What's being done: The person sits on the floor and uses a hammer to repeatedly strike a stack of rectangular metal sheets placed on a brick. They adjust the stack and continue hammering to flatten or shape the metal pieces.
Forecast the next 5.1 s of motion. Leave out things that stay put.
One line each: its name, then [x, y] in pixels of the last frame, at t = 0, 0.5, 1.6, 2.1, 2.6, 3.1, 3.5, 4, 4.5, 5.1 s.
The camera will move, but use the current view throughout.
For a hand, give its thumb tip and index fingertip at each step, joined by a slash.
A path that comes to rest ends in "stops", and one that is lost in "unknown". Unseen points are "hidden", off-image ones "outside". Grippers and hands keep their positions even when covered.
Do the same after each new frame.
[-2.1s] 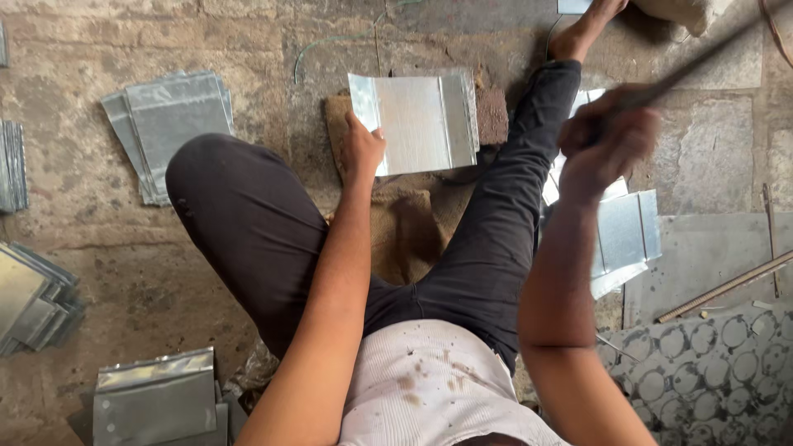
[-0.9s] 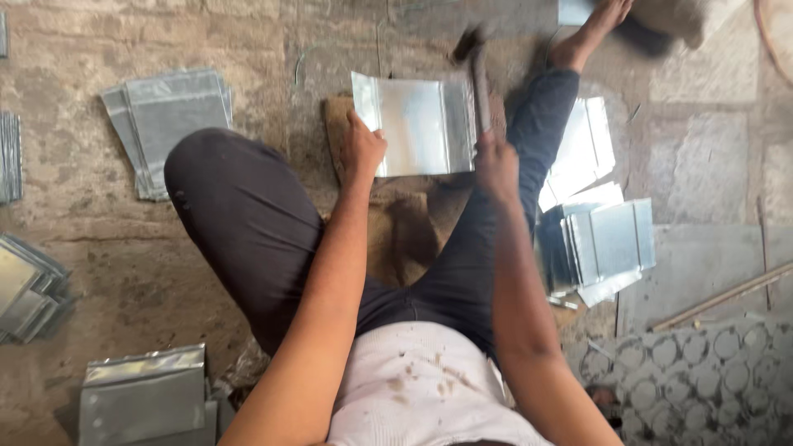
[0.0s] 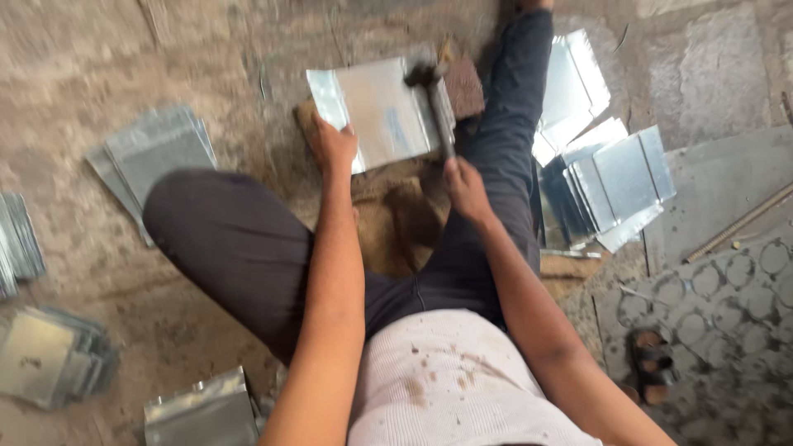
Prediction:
ball-peen hammer: [440, 121] [490, 135] [469, 132] [468, 119] [428, 148] [441, 130] [440, 121] [430, 134] [450, 147] [531, 124]
rectangular metal sheet with creased edges: [379, 114] [392, 113] [369, 93] [367, 92] [352, 81] [393, 40] [373, 49] [352, 63] [370, 69] [377, 75]
left hand: [350, 130]/[312, 116] [345, 124]/[325, 118] [350, 151]/[358, 115] [363, 125]/[337, 142] [335, 127]/[300, 124] [372, 67]/[353, 38] [354, 79]/[327, 49] [323, 97]/[295, 76] [344, 76]/[296, 80] [354, 74]/[305, 73]
right hand: [448, 158]/[447, 175] [491, 166]/[476, 185] [469, 158]/[458, 177] [460, 157]/[459, 172] [435, 184]/[447, 166] [448, 174]/[455, 141] [450, 157]/[457, 129] [431, 152]/[440, 135] [451, 151]/[445, 174] [498, 146]/[482, 151]

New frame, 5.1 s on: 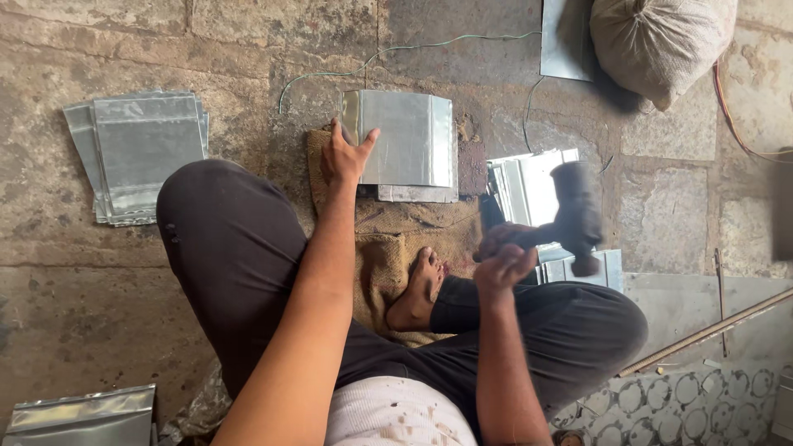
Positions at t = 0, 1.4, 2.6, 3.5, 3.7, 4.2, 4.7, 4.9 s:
ball-peen hammer: [545, 234] [453, 205] [519, 214] [482, 167] [658, 141] [482, 133] [459, 153] [518, 135]
rectangular metal sheet with creased edges: [399, 139] [405, 140] [396, 151] [400, 165] stops
left hand: [379, 132]/[331, 115] [384, 134]/[347, 132] [374, 145]/[332, 140] [378, 151]/[339, 145] [380, 154]/[342, 150] [379, 158]/[338, 148] [377, 152]/[339, 149] [377, 151]/[338, 151]
right hand: [513, 245]/[493, 243] [451, 221]/[445, 226] [494, 229]/[473, 226] [483, 207]/[467, 224] [594, 219]/[549, 212] [497, 186]/[472, 204] [462, 183]/[454, 206] [501, 194]/[483, 210]

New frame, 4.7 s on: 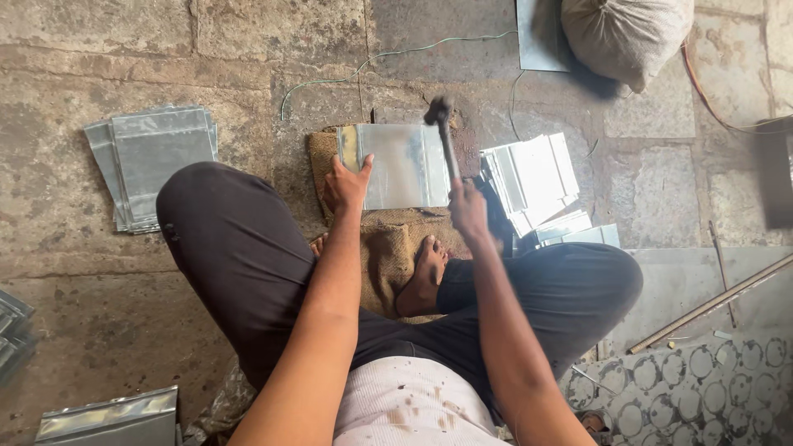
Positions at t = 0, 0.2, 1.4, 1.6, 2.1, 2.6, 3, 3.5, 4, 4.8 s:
ball-peen hammer: [449, 151] [501, 126] [468, 156] [502, 188] [501, 182] [555, 186] [478, 175] [461, 189] [476, 214] [466, 205]
rectangular metal sheet with creased edges: [394, 166] [397, 168] [393, 156] [396, 148] [388, 141] [385, 140] [385, 136] [377, 143] [402, 166] [375, 148]
left hand: [372, 158]/[336, 160] [371, 158]/[336, 162] [365, 137]/[332, 143] [366, 134]/[332, 140] [359, 136]/[328, 142] [354, 132]/[322, 140] [351, 131]/[319, 139] [346, 138]/[313, 151] [366, 160]/[330, 141] [341, 163]/[333, 166]
right hand: [455, 179]/[450, 201] [491, 183]/[476, 200] [475, 193]/[466, 213] [475, 212]/[463, 222] [471, 224]/[477, 220] [527, 231]/[498, 234] [480, 216]/[469, 236] [459, 223]/[450, 239] [462, 223]/[459, 231] [444, 213]/[450, 224]

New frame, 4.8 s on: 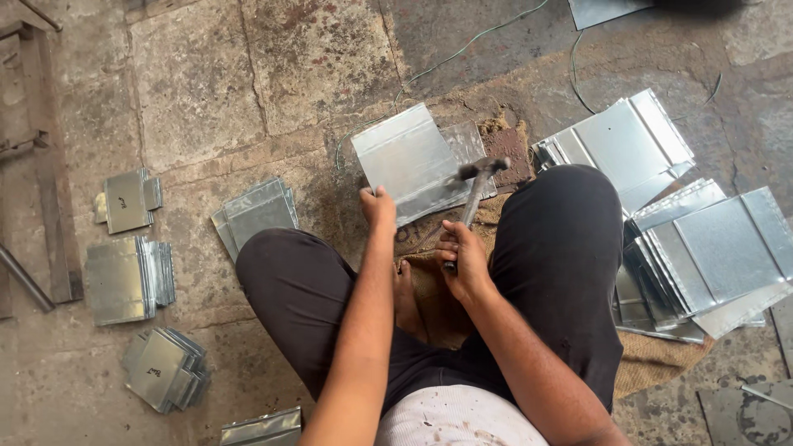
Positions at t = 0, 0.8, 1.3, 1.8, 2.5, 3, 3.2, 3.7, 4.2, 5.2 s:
ball-peen hammer: [471, 208] [470, 200] [481, 194] [471, 191] [453, 152] [463, 148] [474, 112] [453, 178] [593, 209] [486, 165]
rectangular metal sheet with creased edges: [409, 165] [415, 173] [422, 176] [418, 177] [424, 185] [421, 182] [419, 180] [420, 172] [424, 171] [427, 170]
left hand: [379, 187]/[376, 191] [427, 182]/[396, 139] [386, 166]/[360, 174] [397, 169]/[362, 176] [398, 171]/[369, 180] [398, 173]/[372, 185] [394, 169]/[366, 180] [394, 165]/[371, 179] [396, 162]/[373, 177] [393, 157]/[375, 172]
right hand: [448, 221]/[458, 231] [442, 233]/[451, 238] [469, 230]/[470, 230] [474, 219]/[469, 237] [466, 177]/[465, 201] [468, 179]/[471, 189] [489, 157]/[481, 181] [461, 198]/[468, 214] [513, 236]/[501, 205] [495, 211]/[489, 228]

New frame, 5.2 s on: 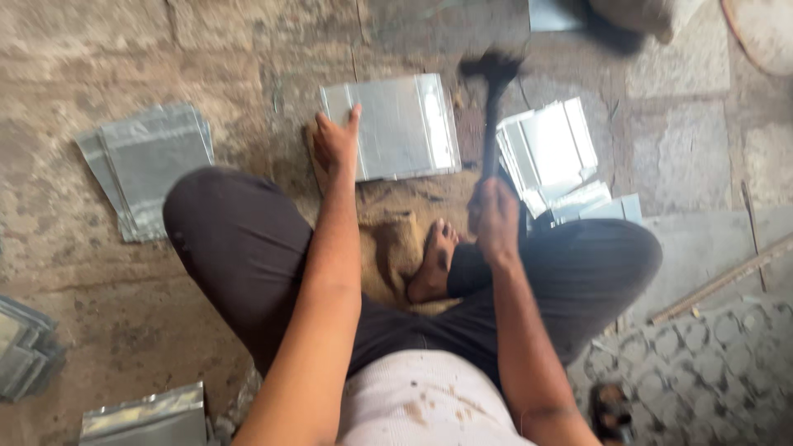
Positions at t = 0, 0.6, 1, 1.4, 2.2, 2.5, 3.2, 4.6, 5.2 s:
ball-peen hammer: [489, 136] [446, 161] [650, 231] [508, 123] [644, 173] [447, 193] [469, 180] [449, 128] [474, 118]
rectangular metal sheet with creased edges: [390, 128] [378, 113] [387, 121] [385, 113] [387, 111] [382, 111] [386, 116] [389, 134] [398, 119]
left hand: [357, 104]/[328, 118] [355, 98]/[323, 111] [371, 117]/[324, 120] [367, 112]/[331, 119] [365, 107]/[325, 110] [358, 106]/[316, 107] [363, 113]/[319, 111] [363, 128]/[323, 124] [367, 110]/[332, 114]
right hand: [492, 184]/[477, 200] [457, 199]/[452, 218] [565, 241]/[534, 216] [521, 185]/[495, 203] [588, 228]/[546, 218] [457, 217]/[452, 227] [464, 211]/[458, 216] [455, 152]/[456, 166] [471, 156]/[462, 166]

